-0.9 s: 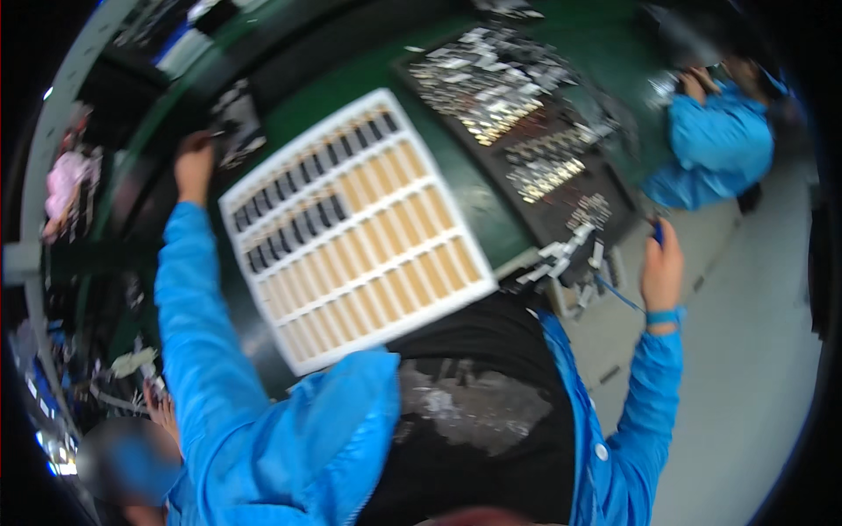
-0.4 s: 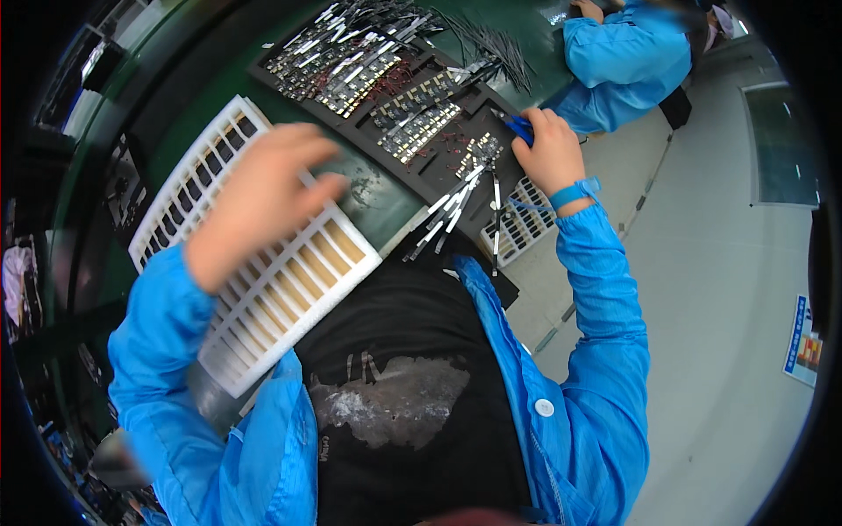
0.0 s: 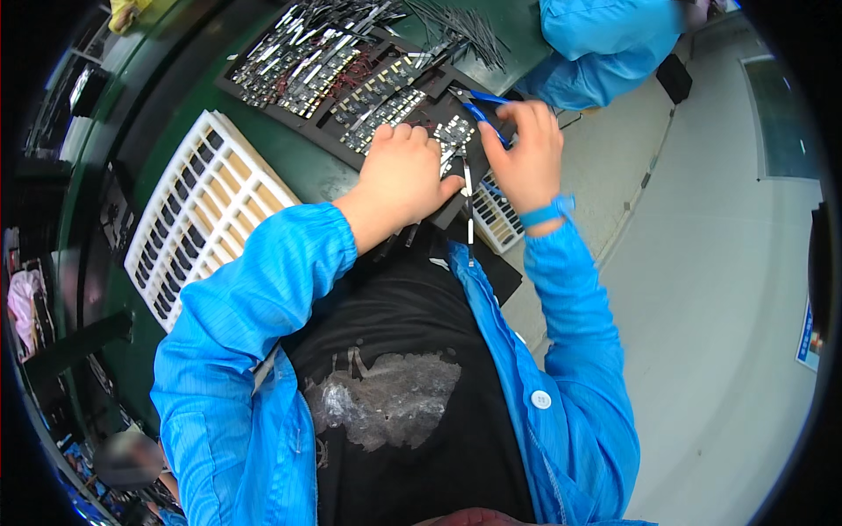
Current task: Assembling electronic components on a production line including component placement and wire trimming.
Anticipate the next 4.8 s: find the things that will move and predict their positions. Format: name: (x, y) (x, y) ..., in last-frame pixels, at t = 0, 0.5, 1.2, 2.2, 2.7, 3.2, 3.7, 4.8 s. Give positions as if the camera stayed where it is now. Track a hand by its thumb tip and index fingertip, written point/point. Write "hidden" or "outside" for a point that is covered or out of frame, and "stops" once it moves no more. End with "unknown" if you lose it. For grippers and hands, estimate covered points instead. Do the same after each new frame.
bunch of small circuit boards with ribbon cables: (450, 145) (451, 150) (453, 149) (456, 151) (443, 152) (436, 184) (429, 164) (221, 198)
left hand: (453, 182)/(427, 158) (446, 184)/(428, 183) (467, 178)/(427, 182) (454, 195)/(427, 192) (437, 180)/(418, 185) (429, 225)/(420, 225) (426, 218)/(421, 218) (225, 216)/(254, 206)
right hand: (485, 134)/(499, 114) (460, 195)/(459, 210) (455, 202)/(449, 209) (471, 199)/(462, 204) (475, 190)/(440, 194) (457, 172)/(421, 177) (468, 139)/(422, 136) (215, 189)/(198, 193)

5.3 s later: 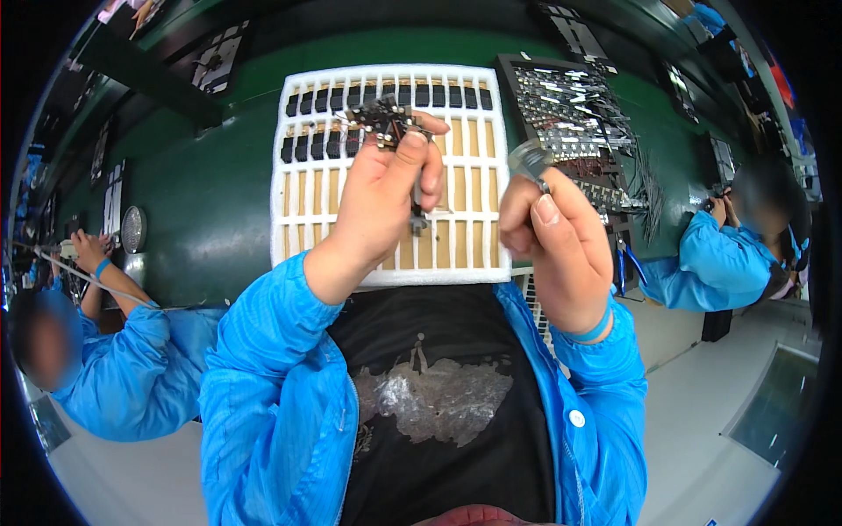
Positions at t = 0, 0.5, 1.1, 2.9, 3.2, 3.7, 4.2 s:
bunch of small circuit boards with ribbon cables: (389, 128) (367, 119) (357, 146) (345, 217) (356, 211) (340, 210) (330, 208)
black compartment tray of circuit boards: (572, 151) (572, 151) (572, 151) (572, 151) (572, 151) (566, 181) (566, 190)
small stack of circuit boards with ribbon cables: (530, 159) (468, 168) hidden hidden hidden hidden hidden
left hand: (417, 128)/(444, 129) (387, 133)/(422, 121) (354, 144)/(417, 139) (376, 223)/(389, 245) (370, 223)/(380, 255) (355, 219)/(365, 247) (343, 213)/(355, 241)
right hand: (538, 203)/(513, 216) (467, 198)/(451, 218) (379, 185)/(371, 209) (357, 203)/(348, 203) (422, 192)/(418, 179) (593, 286)/(587, 288) (594, 302)/(588, 294)

